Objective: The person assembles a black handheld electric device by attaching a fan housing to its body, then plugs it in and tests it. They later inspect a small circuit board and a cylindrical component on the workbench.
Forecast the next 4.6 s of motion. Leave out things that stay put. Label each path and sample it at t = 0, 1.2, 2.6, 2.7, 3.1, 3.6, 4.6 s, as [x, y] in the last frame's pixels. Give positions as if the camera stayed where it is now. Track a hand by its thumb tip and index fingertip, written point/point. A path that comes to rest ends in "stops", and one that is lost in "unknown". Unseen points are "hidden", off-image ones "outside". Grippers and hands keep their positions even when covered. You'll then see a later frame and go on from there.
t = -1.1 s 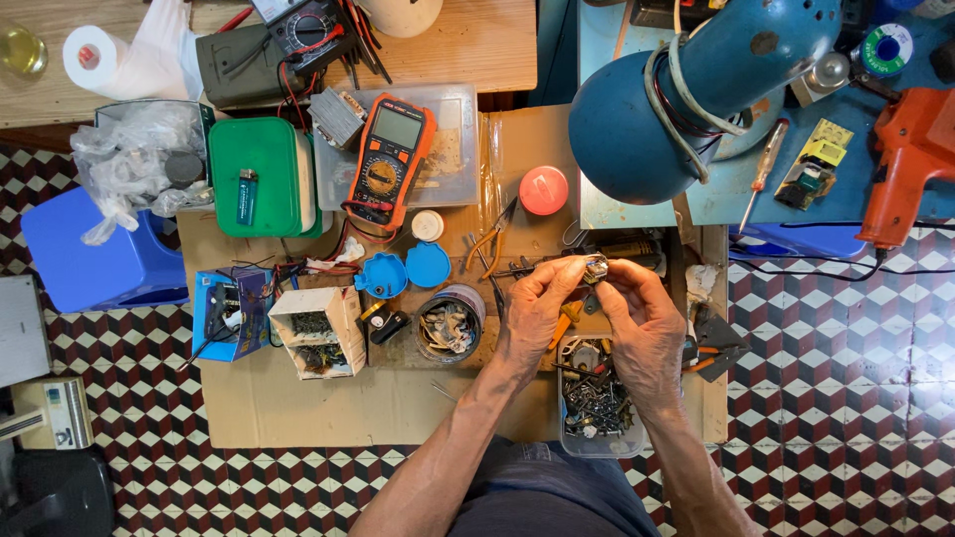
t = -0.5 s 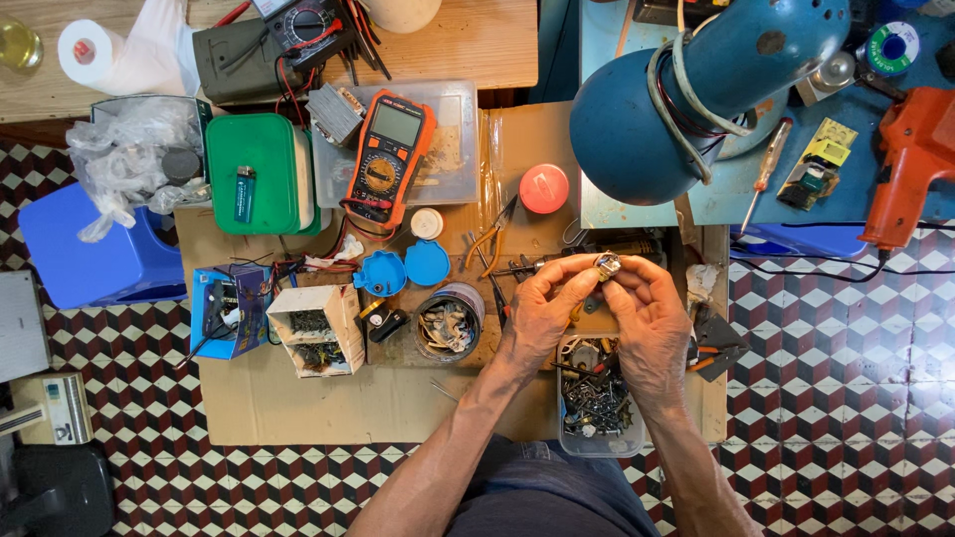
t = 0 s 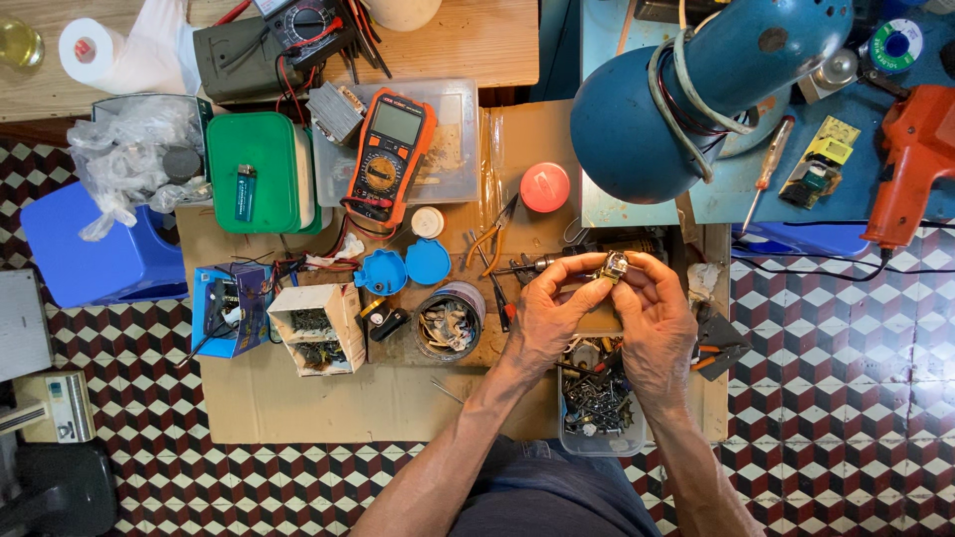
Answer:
small circuit board with yellow transformer: [613, 267] [597, 280] [596, 268] stops
left hand: [604, 286]/[605, 260] [607, 290]/[600, 265] [593, 287]/[582, 258] [587, 283]/[577, 248] [576, 275]/[576, 245] [578, 277]/[577, 255] [569, 275]/[579, 255]
right hand: [620, 288]/[629, 256] [629, 282]/[611, 265] [628, 286]/[621, 267] [628, 282]/[624, 263] [615, 280]/[609, 261] [614, 285]/[606, 264] [608, 289]/[620, 266]

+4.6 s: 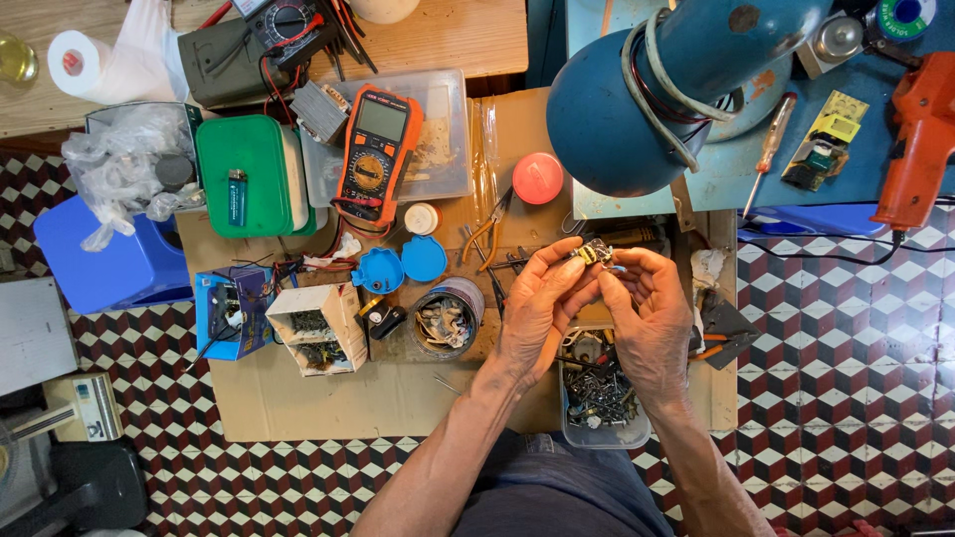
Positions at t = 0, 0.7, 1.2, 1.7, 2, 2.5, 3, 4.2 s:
left hand: [568, 263]/[578, 243] [566, 267]/[579, 246] [579, 278]/[576, 253] [575, 273]/[582, 258] [579, 280]/[592, 256] [591, 283]/[596, 255] [598, 289]/[597, 259] [583, 289]/[593, 261]

